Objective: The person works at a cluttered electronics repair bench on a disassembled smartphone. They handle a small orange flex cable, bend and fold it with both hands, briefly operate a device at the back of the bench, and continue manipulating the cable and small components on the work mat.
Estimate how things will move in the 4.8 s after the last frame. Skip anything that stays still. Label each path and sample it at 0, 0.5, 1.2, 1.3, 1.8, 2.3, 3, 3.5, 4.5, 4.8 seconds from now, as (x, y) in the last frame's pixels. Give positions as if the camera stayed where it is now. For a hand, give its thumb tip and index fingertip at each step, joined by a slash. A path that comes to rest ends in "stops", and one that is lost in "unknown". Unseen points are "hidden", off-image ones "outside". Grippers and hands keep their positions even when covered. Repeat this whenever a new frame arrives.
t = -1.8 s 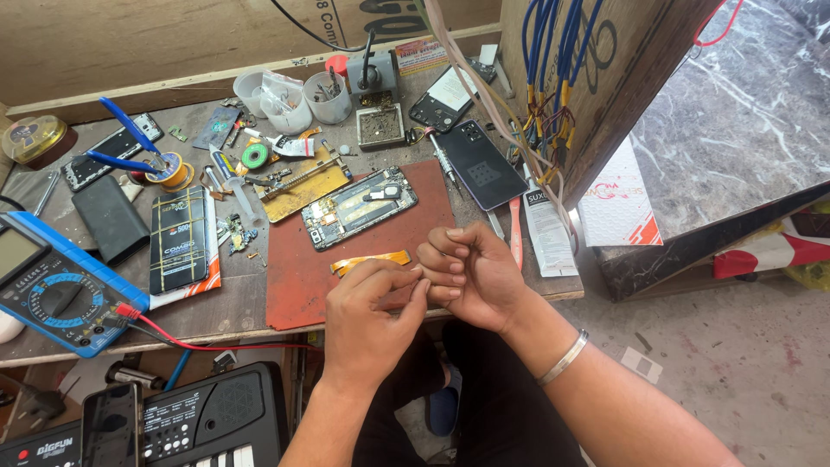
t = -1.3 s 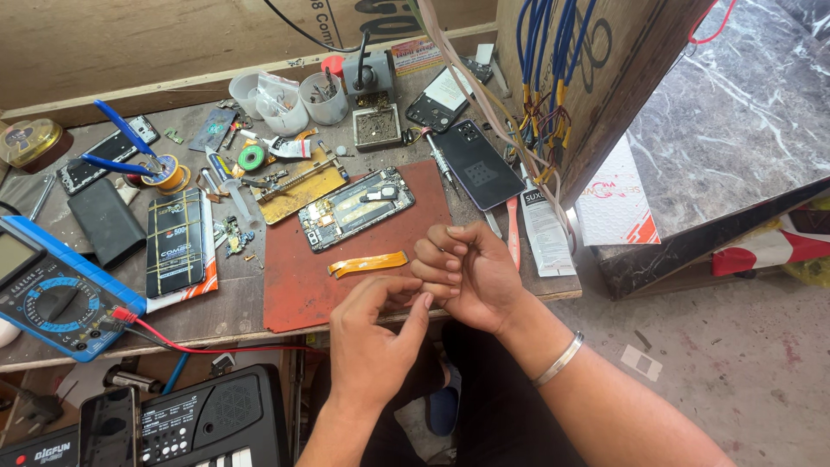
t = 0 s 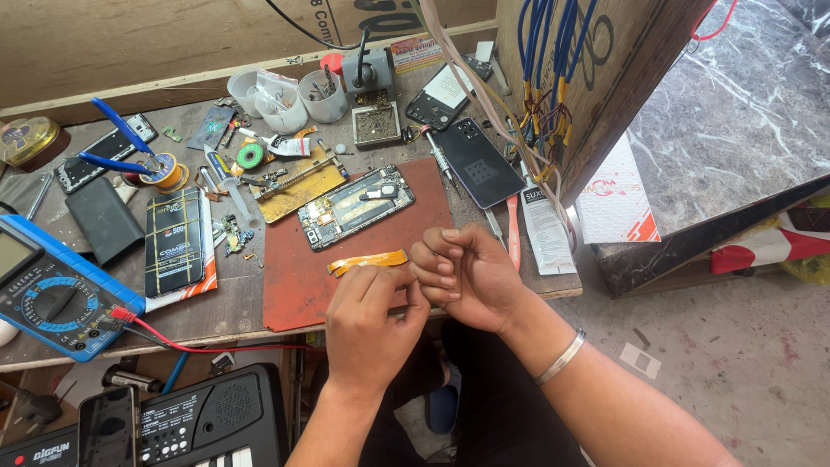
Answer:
orange flex cable: (367, 259) (367, 259) (367, 259) (367, 259) (367, 259) (367, 259) (367, 259) (367, 259) (353, 235) (334, 229)
left hand: (414, 283)/(409, 277) (413, 281)/(406, 284) (439, 289)/(412, 277) (446, 292)/(417, 273) (437, 299)/(420, 279) (432, 304)/(430, 286) (431, 323)/(429, 319) (427, 387)/(427, 341) (386, 272)/(386, 248) (387, 274)/(381, 248)
right hand: (447, 232)/(461, 256) (447, 234)/(458, 257) (453, 227)/(470, 253) (453, 226)/(468, 251) (457, 226)/(468, 250) (449, 231)/(454, 255) (447, 230)/(452, 254) (460, 232)/(455, 256) (427, 261)/(421, 244) (426, 268)/(418, 251)

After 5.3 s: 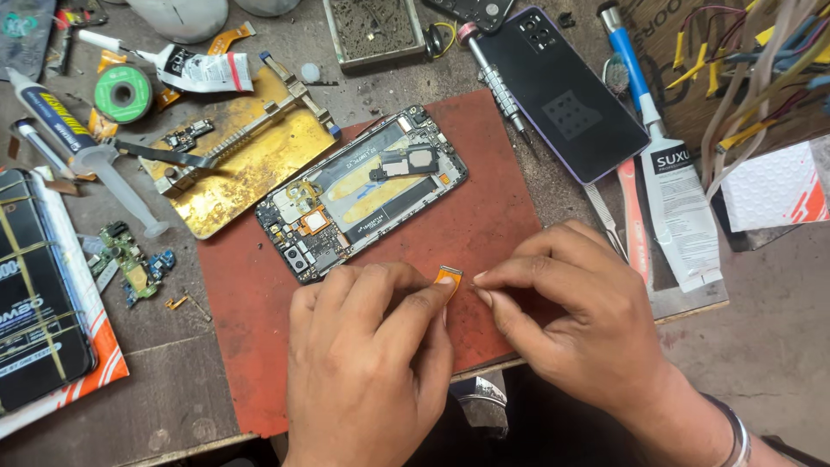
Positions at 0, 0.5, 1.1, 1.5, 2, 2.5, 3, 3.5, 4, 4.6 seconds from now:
left hand: (440, 314)/(446, 282) (442, 315)/(446, 287) (444, 313)/(448, 288) (445, 314)/(444, 290) (447, 316)/(445, 291) (443, 312)/(448, 286) (446, 311)/(447, 291) (443, 316)/(442, 300) stops
right hand: (492, 295)/(492, 277) (483, 293)/(486, 275) (482, 293)/(483, 276) (483, 298)/(489, 279) (479, 296)/(487, 281) (479, 292)/(483, 277) stops

